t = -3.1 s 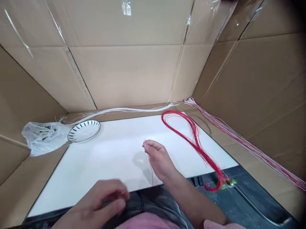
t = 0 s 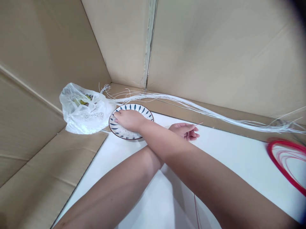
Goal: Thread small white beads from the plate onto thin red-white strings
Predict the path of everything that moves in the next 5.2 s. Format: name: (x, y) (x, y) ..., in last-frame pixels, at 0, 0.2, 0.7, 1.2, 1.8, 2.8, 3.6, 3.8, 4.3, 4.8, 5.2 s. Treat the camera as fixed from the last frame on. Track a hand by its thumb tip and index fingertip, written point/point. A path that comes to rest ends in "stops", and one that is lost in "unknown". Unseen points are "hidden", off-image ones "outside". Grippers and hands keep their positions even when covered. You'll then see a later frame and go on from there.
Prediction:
thin red and white string pair: (196, 204) (196, 204) (197, 206) (198, 207) (197, 211) hidden (180, 176) (182, 176) (192, 176) (189, 178) (189, 177)
right hand: (115, 120)/(117, 120) (116, 121)/(121, 122) (113, 115)/(124, 119) (112, 110)/(126, 116) (134, 87)/(137, 99) (148, 144)/(169, 152) (200, 150)/(193, 151) (208, 146)/(202, 149) (223, 148)/(215, 142) (217, 146)/(213, 147) (217, 147)/(214, 148)

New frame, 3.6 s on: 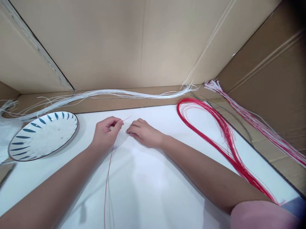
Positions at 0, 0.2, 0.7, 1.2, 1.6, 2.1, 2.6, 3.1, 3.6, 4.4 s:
thin red and white string pair: (109, 167) (110, 165) (115, 162) (113, 164) (112, 164) (112, 166) (110, 168) (110, 169) (112, 161) (111, 165)
left hand: (121, 122)/(122, 125) (121, 123)/(122, 127) (127, 126)/(127, 133) (132, 129)/(130, 131) (131, 128)/(129, 132) (128, 127)/(127, 131) (128, 131)/(131, 135) (128, 131)/(132, 134) (130, 127)/(132, 131) (134, 134)/(132, 136)
right hand: (130, 134)/(127, 136) (132, 128)/(130, 132) (133, 126)/(134, 122) (133, 126)/(134, 127) (133, 127)/(134, 128) (134, 125)/(135, 126) (134, 125)/(137, 131) (134, 128)/(136, 131) (134, 130)/(136, 133) (135, 131)/(136, 134)

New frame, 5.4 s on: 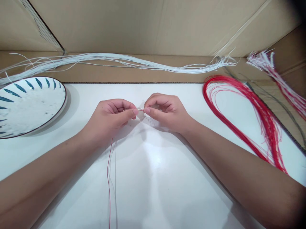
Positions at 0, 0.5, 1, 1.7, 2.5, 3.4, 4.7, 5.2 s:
thin red and white string pair: (109, 156) (108, 157) (109, 157) (111, 158) (110, 160) (108, 162) stops
right hand: (143, 111)/(145, 114) (142, 111)/(144, 115) (158, 95)/(156, 97) (151, 103)/(153, 102) (146, 109)/(147, 103) (147, 111)/(146, 105) (142, 113)/(143, 109) (142, 112)/(145, 107)

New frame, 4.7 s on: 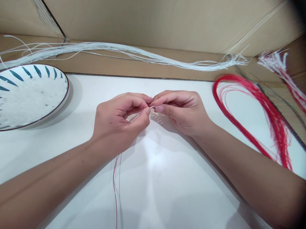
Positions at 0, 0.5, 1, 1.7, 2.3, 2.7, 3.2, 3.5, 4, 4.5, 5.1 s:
thin red and white string pair: (116, 163) (116, 162) (118, 162) (131, 153) (122, 157) (121, 157) (120, 159) (119, 159) (118, 161) stops
left hand: (148, 109)/(152, 114) (149, 110)/(152, 115) (150, 108)/(153, 114) (148, 115)/(152, 103) (147, 107)/(148, 114) (148, 107)/(150, 113) (149, 108)/(149, 114) (150, 109)/(150, 116) stops
right hand: (153, 109)/(155, 105) (154, 109)/(157, 103) (152, 110)/(154, 107) (156, 103)/(158, 108) (157, 100)/(155, 101) (155, 106)/(153, 108) (158, 102)/(159, 97) (159, 103)/(160, 99) (159, 104)/(161, 100) stops

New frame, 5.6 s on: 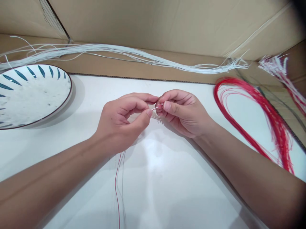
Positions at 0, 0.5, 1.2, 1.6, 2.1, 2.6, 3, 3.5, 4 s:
right hand: (161, 104)/(164, 102) (161, 107)/(164, 102) (157, 111)/(161, 105) (156, 110)/(159, 105) (156, 110)/(161, 103) (155, 114)/(158, 109) (156, 112)/(162, 104) (157, 111)/(161, 107) (157, 111)/(161, 107)

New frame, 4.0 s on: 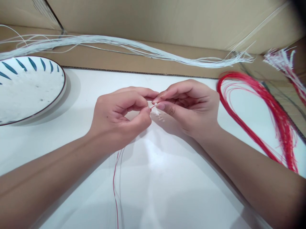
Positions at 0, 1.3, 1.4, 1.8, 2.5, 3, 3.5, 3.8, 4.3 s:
right hand: (157, 105)/(162, 102) (155, 108)/(161, 102) (155, 107)/(161, 102) (156, 107)/(160, 101) (157, 108)/(158, 106) (158, 108)/(158, 107) stops

